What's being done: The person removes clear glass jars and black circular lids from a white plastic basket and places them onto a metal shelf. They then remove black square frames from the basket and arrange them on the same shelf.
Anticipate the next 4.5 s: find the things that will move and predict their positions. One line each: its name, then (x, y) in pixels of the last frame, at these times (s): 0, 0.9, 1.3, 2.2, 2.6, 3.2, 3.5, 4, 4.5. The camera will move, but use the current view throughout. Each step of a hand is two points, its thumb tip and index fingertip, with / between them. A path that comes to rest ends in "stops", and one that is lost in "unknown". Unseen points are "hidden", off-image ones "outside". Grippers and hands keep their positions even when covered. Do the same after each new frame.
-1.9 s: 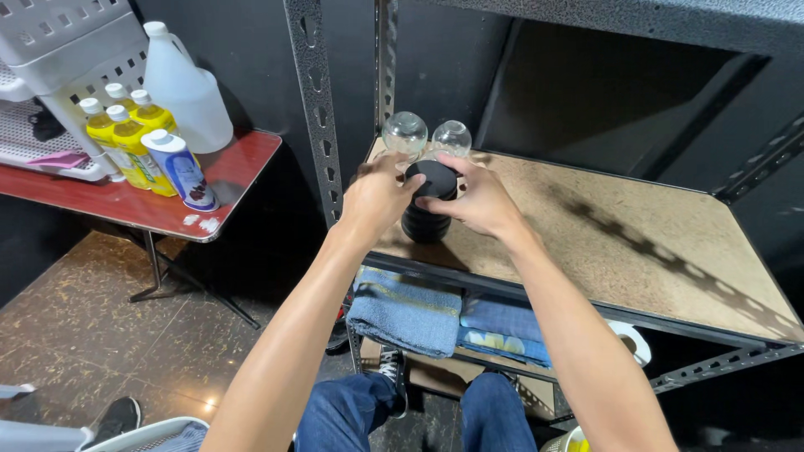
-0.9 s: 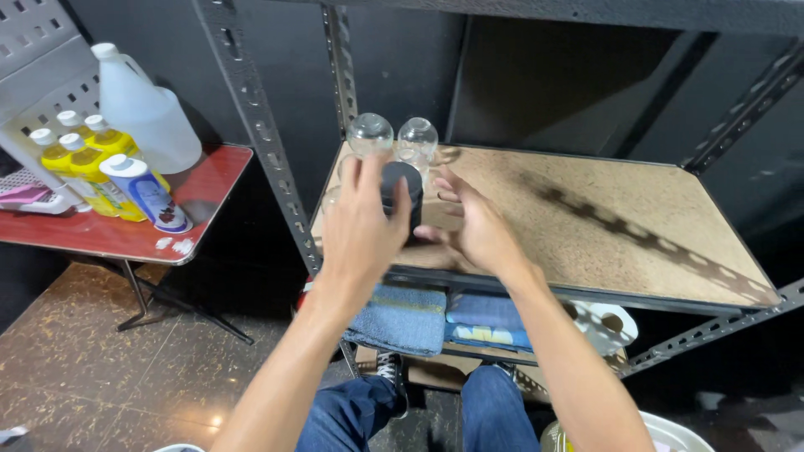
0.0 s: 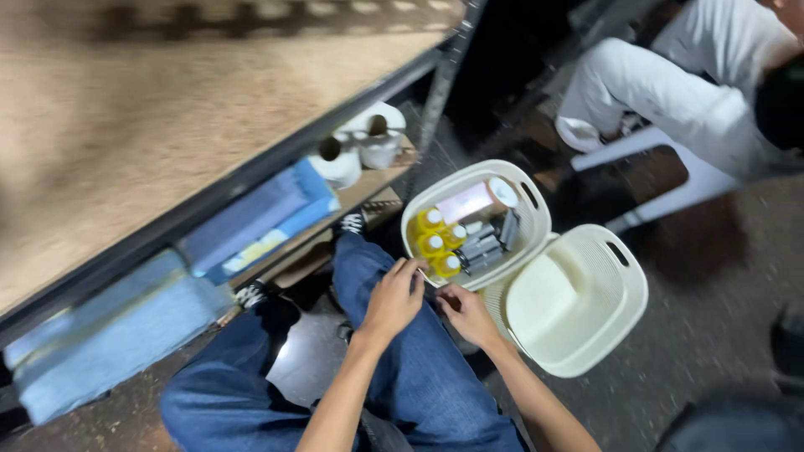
left hand: (420, 277)/(427, 271) (454, 269)/(459, 266) (455, 270)/(461, 265) (456, 269)/(461, 266) (455, 274)/(460, 269) (455, 286)/(456, 270) (436, 300)/(441, 297) (442, 286)/(447, 286) (445, 276)/(449, 275)
right hand: (438, 298)/(435, 294) (507, 238)/(507, 231) (489, 248)/(478, 227) (468, 246)/(465, 219) (471, 236)/(475, 233) (500, 244)/(500, 239) (505, 232)/(507, 230) (481, 229)/(479, 226) (479, 246)/(472, 221)

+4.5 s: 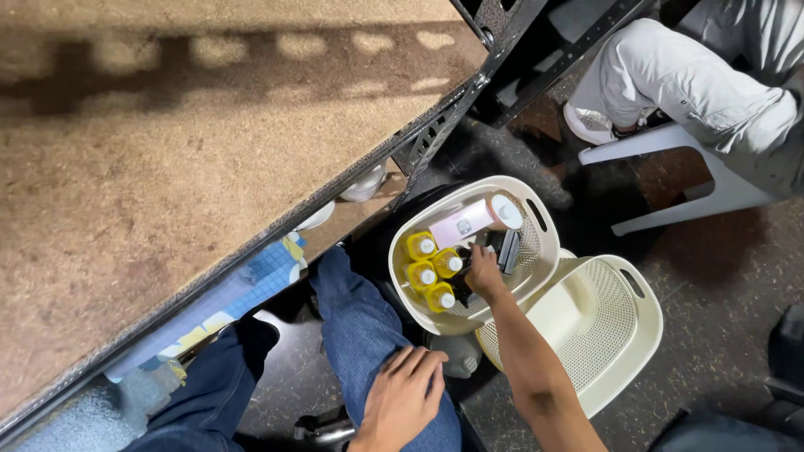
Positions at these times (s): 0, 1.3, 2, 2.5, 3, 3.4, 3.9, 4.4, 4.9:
black square bracelet frame: hidden (463, 437) outside outside outside outside outside outside outside
left hand: (440, 367)/(445, 364) (437, 408)/(433, 371) outside outside outside outside outside outside outside
right hand: (477, 273)/(470, 243) (491, 388)/(476, 357) outside/(289, 430) outside outside outside outside outside outside

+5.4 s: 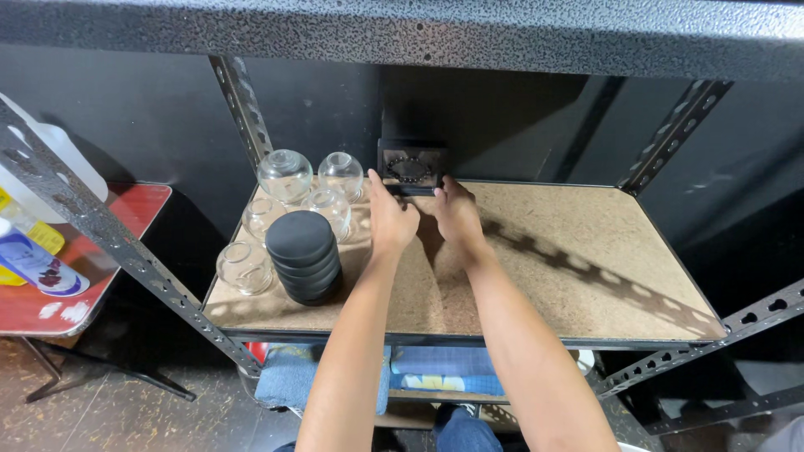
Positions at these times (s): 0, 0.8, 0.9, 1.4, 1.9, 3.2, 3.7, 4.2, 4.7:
black square bracelet frame: (411, 167) (410, 166) (411, 167) (409, 177) (409, 177) (417, 171) (413, 171) (412, 170) (457, 191)
left hand: (407, 209)/(368, 172) (403, 211)/(367, 178) (402, 213)/(368, 179) (454, 219)/(423, 190) (492, 304)/(496, 279) (401, 210)/(370, 168) (408, 207)/(369, 177) (414, 210)/(371, 186) (571, 331)/(594, 299)
right hand: (437, 190)/(440, 181) (434, 199)/(443, 182) (436, 200)/(444, 184) (465, 218)/(455, 201) (501, 287)/(494, 274) (436, 191)/(451, 177) (432, 195)/(440, 187) (436, 198)/(450, 181) (554, 323)/(549, 317)

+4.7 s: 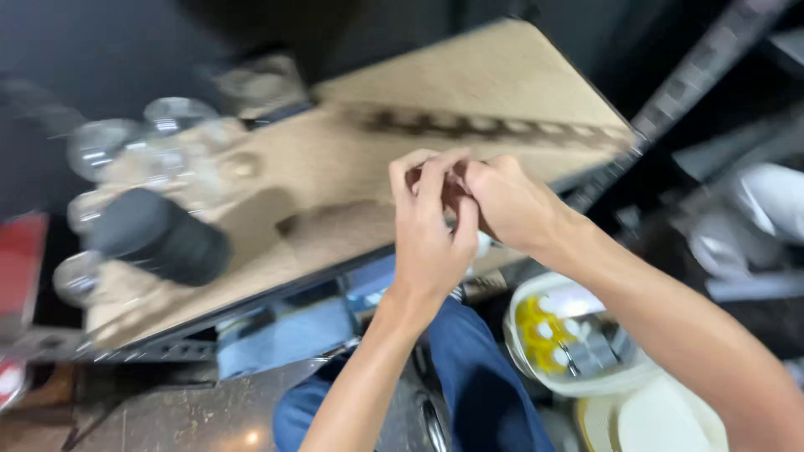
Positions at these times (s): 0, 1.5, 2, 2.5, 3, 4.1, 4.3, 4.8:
black square bracelet frame: hidden (642, 341) (633, 348) (685, 348) (577, 349) (261, 103) stops
left hand: (457, 196)/(464, 154) (604, 395)/(597, 394) (612, 397)/(594, 393) (613, 376)/(618, 368) (540, 345)/(544, 318) (267, 176)/(202, 119) (274, 150)/(207, 105) (277, 146)/(223, 118)
right hand: (455, 193)/(452, 188) (632, 360)/(648, 354) (621, 363)/(640, 363) (711, 352)/(717, 356) (616, 354)/(613, 324) (302, 112)/(307, 95) (301, 101)/(310, 84) (301, 120)/(309, 96)

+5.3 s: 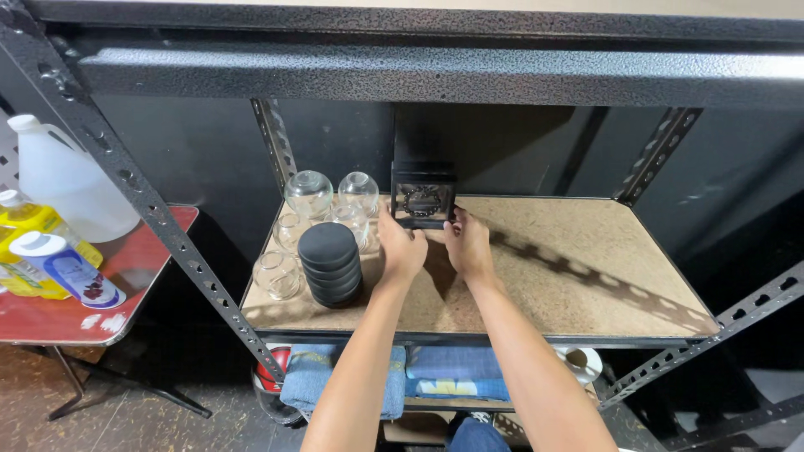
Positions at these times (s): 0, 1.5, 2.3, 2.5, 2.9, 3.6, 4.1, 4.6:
left hand: (415, 232)/(384, 202) outside outside outside outside outside outside outside
right hand: (445, 223)/(454, 210) (579, 445)/(577, 443) outside outside outside outside outside outside

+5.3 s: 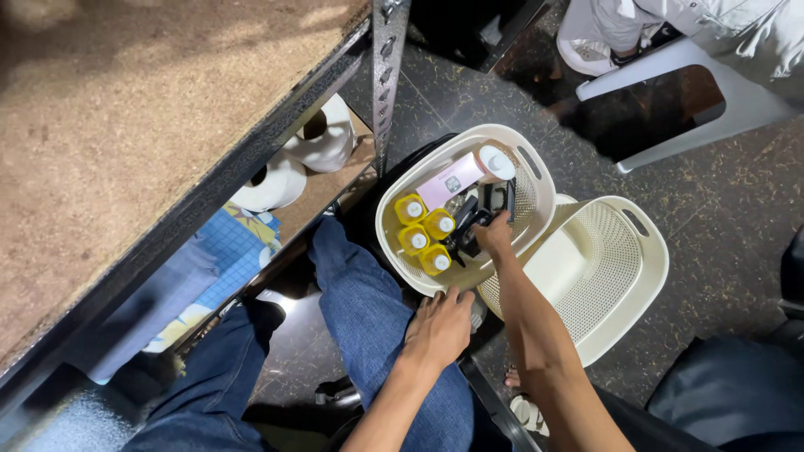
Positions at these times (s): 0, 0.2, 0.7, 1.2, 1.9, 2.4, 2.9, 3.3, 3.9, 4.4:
black square bracelet frame: (475, 231) (485, 229) (464, 295) (242, 442) outside outside hidden hidden hidden hidden
left hand: (469, 321)/(465, 307) (470, 315)/(466, 306) (411, 309)/(408, 275) outside outside unknown
right hand: (474, 225)/(498, 214) (491, 226)/(508, 212) (499, 308)/(495, 247) (308, 413)/(315, 367) outside outside unknown

